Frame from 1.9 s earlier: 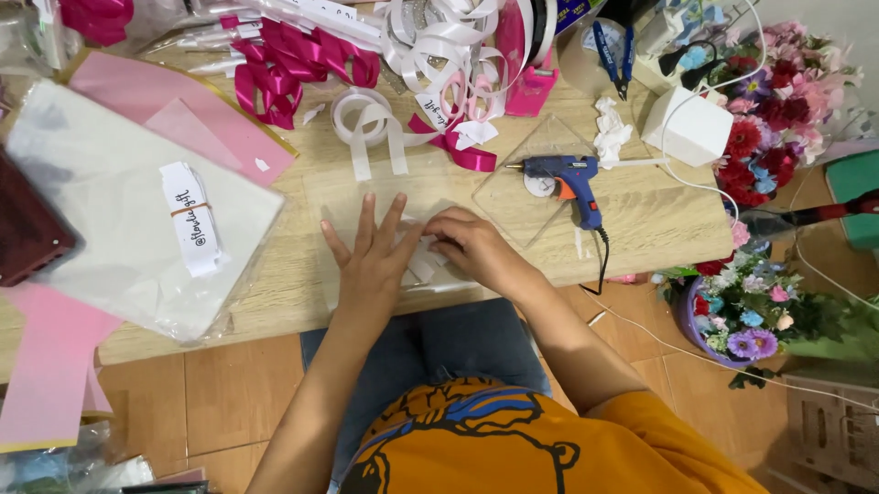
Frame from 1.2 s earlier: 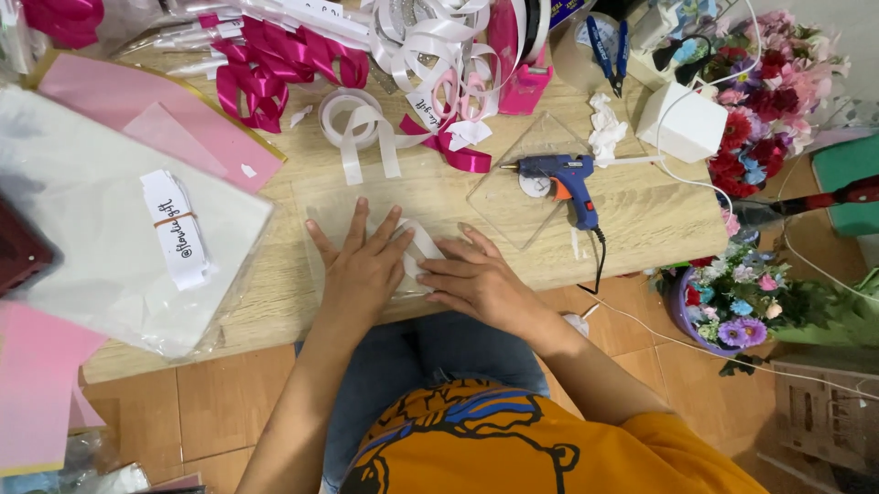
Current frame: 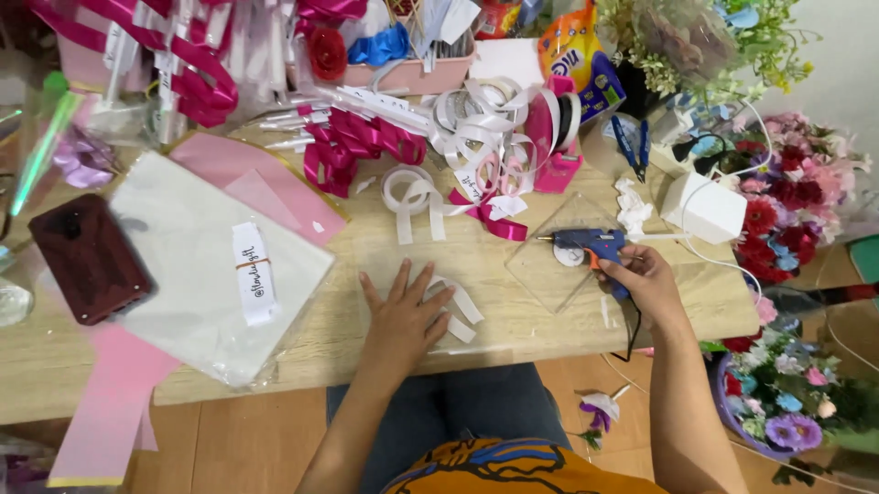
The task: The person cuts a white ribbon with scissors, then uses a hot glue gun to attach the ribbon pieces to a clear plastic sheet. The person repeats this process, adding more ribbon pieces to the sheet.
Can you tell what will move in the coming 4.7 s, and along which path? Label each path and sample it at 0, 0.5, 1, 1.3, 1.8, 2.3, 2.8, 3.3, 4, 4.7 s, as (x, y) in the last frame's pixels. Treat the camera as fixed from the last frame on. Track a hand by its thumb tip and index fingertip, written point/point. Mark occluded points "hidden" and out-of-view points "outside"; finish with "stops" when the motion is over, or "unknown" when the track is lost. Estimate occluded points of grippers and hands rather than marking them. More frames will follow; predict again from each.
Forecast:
blue hot glue gun: (595, 244) (594, 244) (623, 237) (597, 264) (531, 294) (529, 294) (524, 297) (491, 313) (530, 280) (511, 309)
right hand: (599, 261)/(619, 251) (601, 263)/(621, 248) (629, 260)/(629, 254) (609, 292)/(610, 285) (547, 317)/(534, 282) (544, 319)/(529, 274) (539, 321)/(526, 284) (520, 338)/(506, 307) (538, 306)/(534, 285) (524, 333)/(508, 306)

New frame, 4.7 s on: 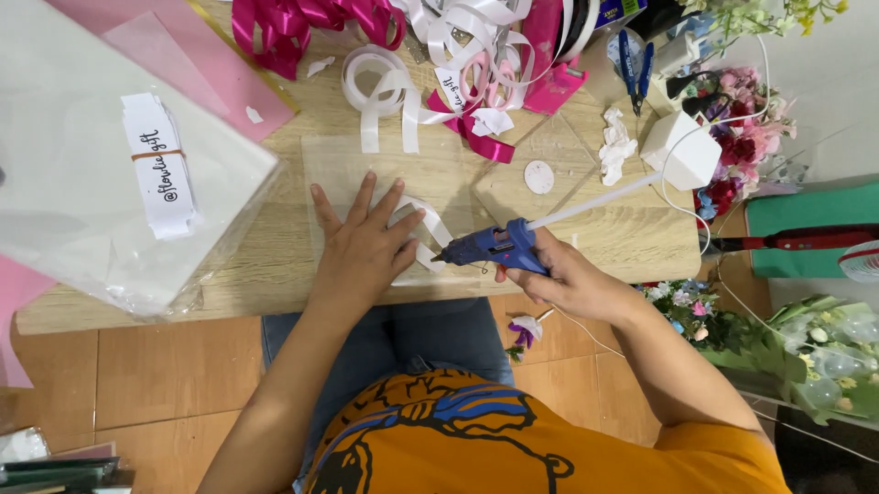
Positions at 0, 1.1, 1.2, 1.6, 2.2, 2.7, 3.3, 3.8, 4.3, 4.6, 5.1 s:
blue hot glue gun: (500, 247) (486, 263) (479, 268) (466, 276) (600, 179) (560, 172) stops
left hand: (415, 239)/(422, 217) (417, 239)/(424, 218) (417, 239)/(424, 218) (417, 241)/(424, 217) (418, 241)/(425, 216) (418, 240)/(424, 216) (415, 237)/(422, 216) (417, 237)/(423, 215) (428, 230)/(414, 213) (447, 242)/(416, 209) (451, 244)/(410, 206)
right hand: (510, 274)/(494, 243) (510, 293)/(500, 251) (505, 296)/(489, 252) (498, 300)/(477, 261) (605, 207)/(609, 206) (573, 192)/(580, 185) (425, 289)/(417, 274) (424, 284)/(420, 261) (435, 282)/(426, 262) (438, 282)/(432, 271) (438, 282)/(435, 275)

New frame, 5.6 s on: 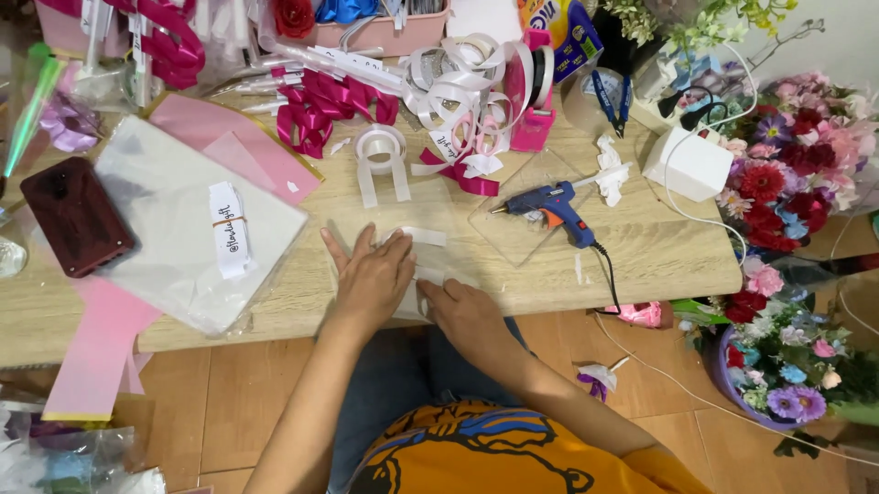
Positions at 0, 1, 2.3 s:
white ribbon piece: (418, 239) (405, 246) (393, 193)
left hand: (415, 258)/(410, 241) (393, 250)/(394, 246) (371, 210)/(371, 204)
right hand: (429, 303)/(422, 286) (426, 282)/(430, 277) (421, 210)/(419, 201)

